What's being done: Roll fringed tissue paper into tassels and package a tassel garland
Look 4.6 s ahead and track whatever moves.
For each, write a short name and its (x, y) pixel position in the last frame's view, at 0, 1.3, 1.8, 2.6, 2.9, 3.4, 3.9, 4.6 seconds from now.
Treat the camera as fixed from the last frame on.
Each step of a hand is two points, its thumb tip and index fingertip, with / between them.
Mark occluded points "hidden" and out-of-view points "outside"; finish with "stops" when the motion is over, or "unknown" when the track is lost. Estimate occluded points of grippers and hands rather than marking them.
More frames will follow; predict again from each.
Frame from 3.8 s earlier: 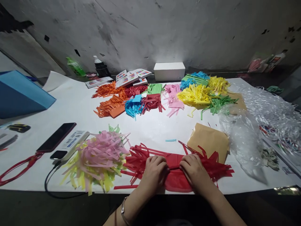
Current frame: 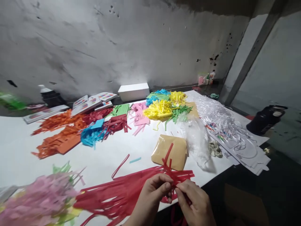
red tissue paper tassel: (174, 187) (152, 222) (153, 223) (155, 217) (155, 217) outside outside (5, 212)
red tissue paper tassel: (129, 190) (129, 190) (129, 190) (129, 190) (129, 190) (129, 190) (123, 199) (132, 192)
left hand: (172, 184)/(172, 184) (144, 214)/(148, 217) (145, 211)/(146, 221) (147, 211)/(150, 212) (146, 213)/(149, 212) (138, 219)/outside outside (125, 216)/(131, 205)
right hand: (178, 190)/(174, 194) (148, 221)/outside (151, 215)/outside (152, 213)/(147, 219) (154, 216)/(149, 220) outside (142, 212)/(131, 203) (145, 201)/(133, 189)

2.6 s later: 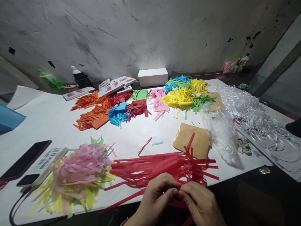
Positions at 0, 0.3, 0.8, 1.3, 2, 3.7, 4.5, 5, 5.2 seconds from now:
red tissue paper tassel: (179, 193) (179, 193) (171, 201) (67, 187) (68, 164) stops
red tissue paper tassel: (161, 165) (161, 165) (161, 165) (150, 174) (156, 169) (181, 174) (175, 177) (171, 175) (167, 175)
left hand: (179, 188)/(180, 190) (177, 190)/(179, 189) (170, 192)/(169, 200) (39, 166)/(23, 155) (153, 187)/(158, 179) (172, 187)/(177, 187) (162, 173)/(166, 174) (162, 169)/(164, 172) (153, 168)/(156, 171)
right hand: (183, 191)/(178, 194) (184, 193)/(180, 196) (176, 200)/(173, 207) (169, 187)/(159, 178) (169, 178)/(158, 166) (230, 163)/(255, 157) (185, 173)/(184, 175) (179, 177)/(174, 172) (181, 182)/(173, 179)

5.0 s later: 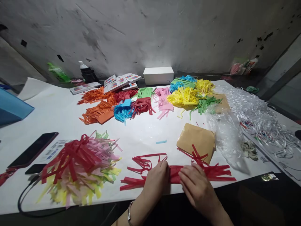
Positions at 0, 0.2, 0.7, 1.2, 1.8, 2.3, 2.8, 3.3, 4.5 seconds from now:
red tissue paper tassel: (175, 175) (171, 174) (172, 178) (172, 175) (169, 181) (175, 180) (174, 192) (172, 190) (208, 188)
left hand: (165, 167)/(167, 171) (156, 165)/(159, 169) (169, 183)/(171, 186) (162, 172)/(160, 178) (165, 180)/(164, 185) (163, 178)/(167, 180) (168, 190)/(169, 195) (164, 187)/(166, 190) (209, 175)/(205, 182)
right hand: (184, 177)/(178, 172) (185, 182)/(176, 178) (181, 185)/(174, 181) (182, 170)/(178, 167) (175, 181)/(172, 184) (188, 178)/(180, 178) (185, 191)/(179, 193) (183, 189)/(174, 188) (210, 180)/(205, 185)

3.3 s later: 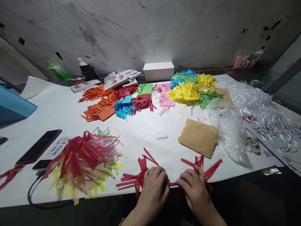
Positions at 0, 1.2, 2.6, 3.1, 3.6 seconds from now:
red tissue paper tassel: (174, 184) (198, 180) (230, 170) (229, 173) (226, 174)
left hand: (165, 181)/(168, 184) (211, 169)/(207, 176) (226, 138)/(227, 137) (229, 142)/(226, 144) (235, 138)/(235, 141)
right hand: (185, 182)/(176, 182) (211, 174)/(206, 179) (250, 157)/(241, 153) (250, 159)/(241, 153) (250, 162)/(239, 157)

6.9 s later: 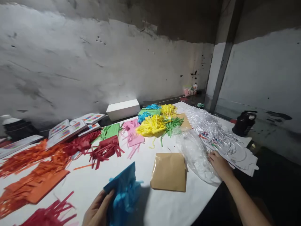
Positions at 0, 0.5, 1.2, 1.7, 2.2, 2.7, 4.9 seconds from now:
stack of blue fringed tissue paper: (122, 191) (135, 206) (136, 209) (138, 208) (138, 207) outside (73, 163)
left hand: (115, 192)/(112, 189) (135, 208)/(139, 199) (132, 216)/(139, 214) (135, 217)/(141, 209) (135, 219)/(141, 217) (135, 218)/(139, 214) (141, 218)/(151, 200)
right hand: (210, 157)/(208, 156) (158, 203)/(155, 196) (143, 213)/(136, 216) (145, 213)/(140, 222) (144, 214)/(136, 211) (140, 210)/(137, 212) (159, 210)/(149, 209)

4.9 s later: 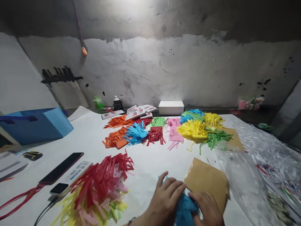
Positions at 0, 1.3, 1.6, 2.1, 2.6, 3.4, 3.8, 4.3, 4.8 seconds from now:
blue fringed tissue sheet: (186, 208) (199, 225) outside (171, 220) (177, 220) (179, 222) outside (178, 224) outside
left hand: (180, 202)/(191, 193) outside outside (152, 224)/(156, 204) outside outside outside (167, 205)/(167, 209) (172, 221)/(174, 211)
right hand: (197, 208)/(188, 200) (220, 225)/(209, 203) outside/(265, 212) outside/(179, 216) outside outside outside (191, 208)/(191, 216) (183, 223)/outside

